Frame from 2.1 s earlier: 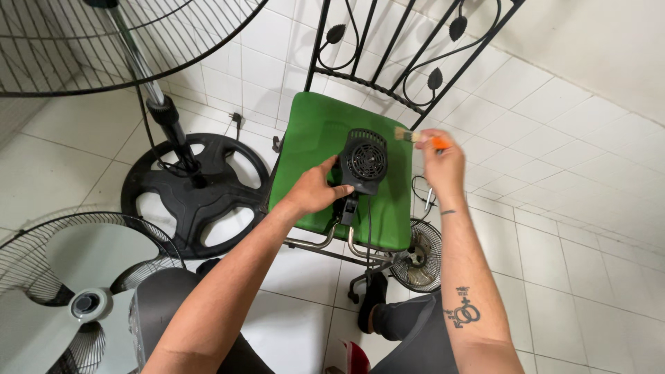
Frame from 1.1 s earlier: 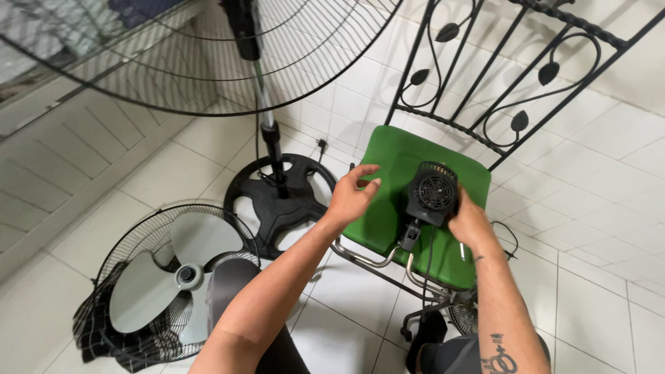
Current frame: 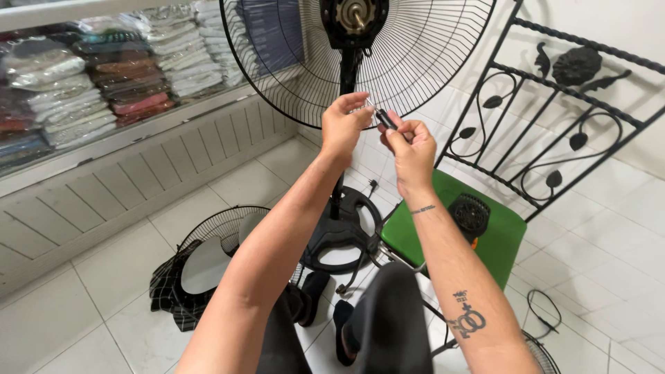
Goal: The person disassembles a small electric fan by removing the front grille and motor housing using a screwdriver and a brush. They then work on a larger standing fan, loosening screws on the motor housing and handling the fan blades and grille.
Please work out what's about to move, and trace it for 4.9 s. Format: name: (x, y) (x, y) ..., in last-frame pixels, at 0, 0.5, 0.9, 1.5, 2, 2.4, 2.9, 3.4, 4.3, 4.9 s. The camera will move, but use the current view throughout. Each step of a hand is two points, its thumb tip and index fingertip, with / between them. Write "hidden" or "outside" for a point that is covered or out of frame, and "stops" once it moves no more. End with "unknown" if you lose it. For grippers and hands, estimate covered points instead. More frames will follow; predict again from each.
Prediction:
black-handled screwdriver: (387, 121) (365, 99) (364, 84) (364, 82) (363, 76) (365, 62) (373, 72) (371, 74) (372, 71) (371, 68)
left hand: (370, 109)/(365, 96) (360, 82)/(358, 80) (359, 66)/(360, 65) (355, 65)/(359, 66) (328, 71)/(330, 69) (353, 58)/(354, 68) (366, 54)/(374, 68) (365, 52)/(369, 68) (364, 50)/(364, 69) (363, 53)/(374, 63)
right hand: (390, 129)/(397, 125) (370, 98)/(357, 105) (371, 81)/(364, 94) (370, 78)/(358, 81) (363, 67)/(353, 78) (368, 71)/(377, 66) (383, 73)/(388, 69) (372, 91)/(370, 87) (372, 86)/(371, 82) (371, 82)/(374, 75)

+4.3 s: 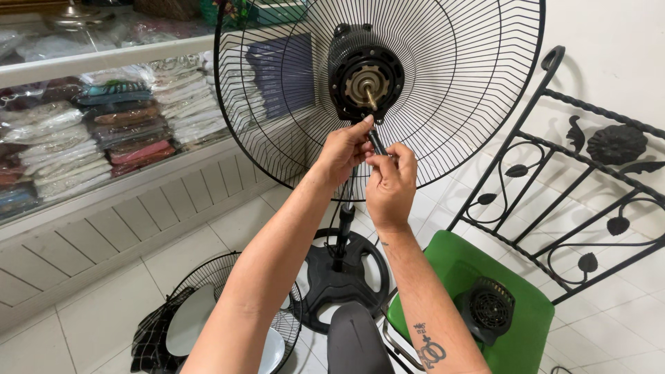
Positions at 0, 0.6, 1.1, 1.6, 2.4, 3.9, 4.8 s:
left hand: (369, 117)/(368, 135) (368, 121)/(380, 130) (367, 123)/(377, 134) (366, 123)/(379, 131) (371, 118)/(372, 136) (360, 123)/(358, 118) (360, 124)/(360, 117)
right hand: (375, 159)/(373, 157) (373, 157)/(376, 151) (371, 152)/(383, 147) (374, 149)/(387, 144) (373, 147)/(384, 144) (377, 153)/(390, 145) (380, 148)/(389, 140)

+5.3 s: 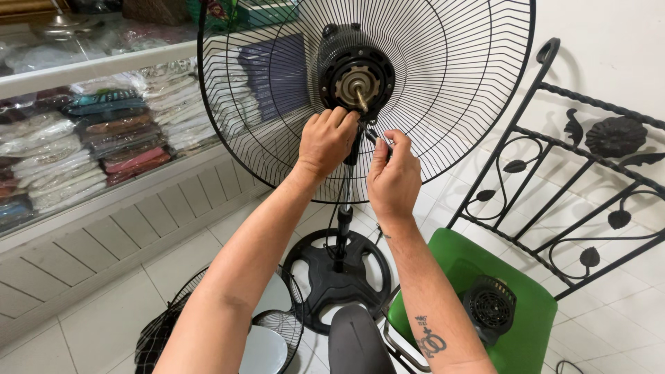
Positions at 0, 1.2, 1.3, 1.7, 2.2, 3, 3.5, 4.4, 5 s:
black-handled screwdriver: (376, 138) (375, 145) (386, 146) (394, 156) (389, 159) (346, 119) (345, 115) (334, 126) (323, 121)
left hand: (353, 124)/(354, 114) (352, 125)/(352, 119) (355, 123)/(350, 124) (346, 117)/(341, 120) (337, 128)/(333, 129) (320, 111)/(325, 114) (333, 96)/(335, 99) (326, 91)/(326, 93) (324, 154)/(315, 136)
right hand: (376, 141)/(385, 132) (376, 148)/(381, 148) (388, 150)/(393, 150) (396, 159)/(401, 160) (391, 162)/(395, 163) (349, 125)/(354, 117) (348, 123)/(353, 115) (343, 119)/(329, 126) (334, 116)/(316, 113)

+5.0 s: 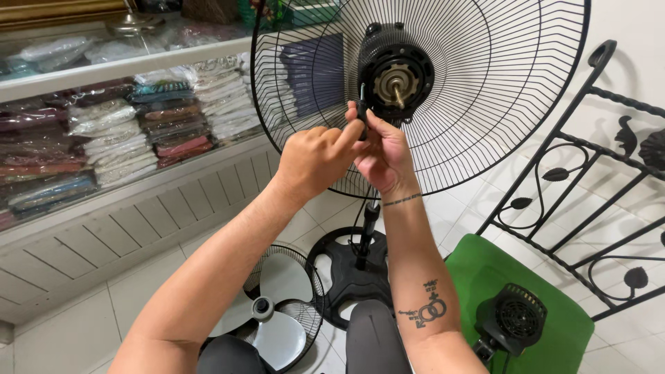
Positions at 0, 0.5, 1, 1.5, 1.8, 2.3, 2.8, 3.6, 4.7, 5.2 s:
black-handled screwdriver: (362, 112) (360, 109) (359, 102) (354, 111) (352, 100) (352, 107) (350, 112) (353, 113) (356, 103) (356, 99)
left hand: (360, 143)/(354, 126) (345, 138)/(354, 118) (365, 131)/(343, 138) (361, 126)/(344, 127) (348, 118)/(341, 146) (352, 122)/(330, 142) (357, 128)/(332, 141) (358, 134)/(335, 144) (360, 119)/(340, 130) (361, 129)/(341, 131)
right hand: (371, 109)/(355, 106) (368, 108)/(348, 98) (367, 107)/(349, 97) (363, 95)/(347, 100) (357, 108)/(343, 101) (364, 105)/(345, 94) (359, 109)/(340, 93) (362, 112)/(343, 93) (363, 101)/(350, 98) (360, 97)/(353, 102)

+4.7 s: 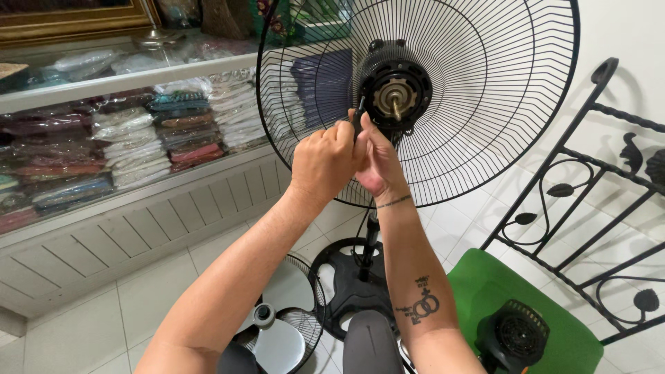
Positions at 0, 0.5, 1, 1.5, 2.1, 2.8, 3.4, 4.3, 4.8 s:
black-handled screwdriver: (359, 119) (359, 116) (359, 123) (357, 126) (355, 124) (356, 127) (357, 126) (364, 134) (373, 138)
left hand: (362, 135)/(342, 145) (362, 144)/(344, 146) (365, 146)/(345, 144) (360, 147)/(344, 136) (365, 137)/(340, 141) (368, 148)/(343, 143) (368, 145)/(340, 149) (356, 128)/(343, 143) (358, 112)/(361, 97)
right hand: (365, 117)/(354, 115) (363, 113)/(356, 118) (365, 114)/(354, 111) (368, 118)/(355, 112) (366, 132)/(354, 110) (367, 121)/(353, 111) (365, 120)/(354, 110) (373, 122)/(354, 114) (369, 129)/(373, 131)

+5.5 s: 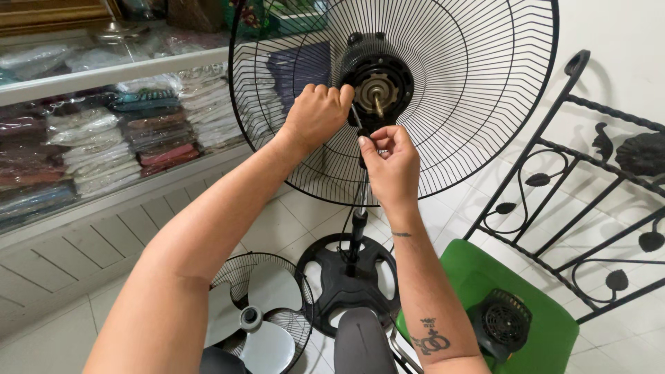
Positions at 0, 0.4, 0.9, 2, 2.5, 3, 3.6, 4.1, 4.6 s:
black-handled screwdriver: (363, 132) (367, 140) (366, 146) (364, 153) (367, 155) (373, 164) (402, 147) (408, 117) (416, 118)
left hand: (339, 104)/(338, 100) (334, 104)/(333, 96) (336, 104)/(333, 96) (337, 100)/(335, 87) (339, 94)/(336, 90) (330, 92)/(325, 103) (336, 89)/(329, 100) (331, 86)/(334, 102) (338, 92)/(329, 95)
right hand: (361, 138)/(374, 138) (369, 147)/(377, 150) (370, 153)/(376, 155) (365, 158)/(371, 161) (369, 160)/(375, 164) (376, 167)/(379, 170) (406, 150)/(407, 144) (407, 119)/(407, 112) (417, 108)/(410, 113)

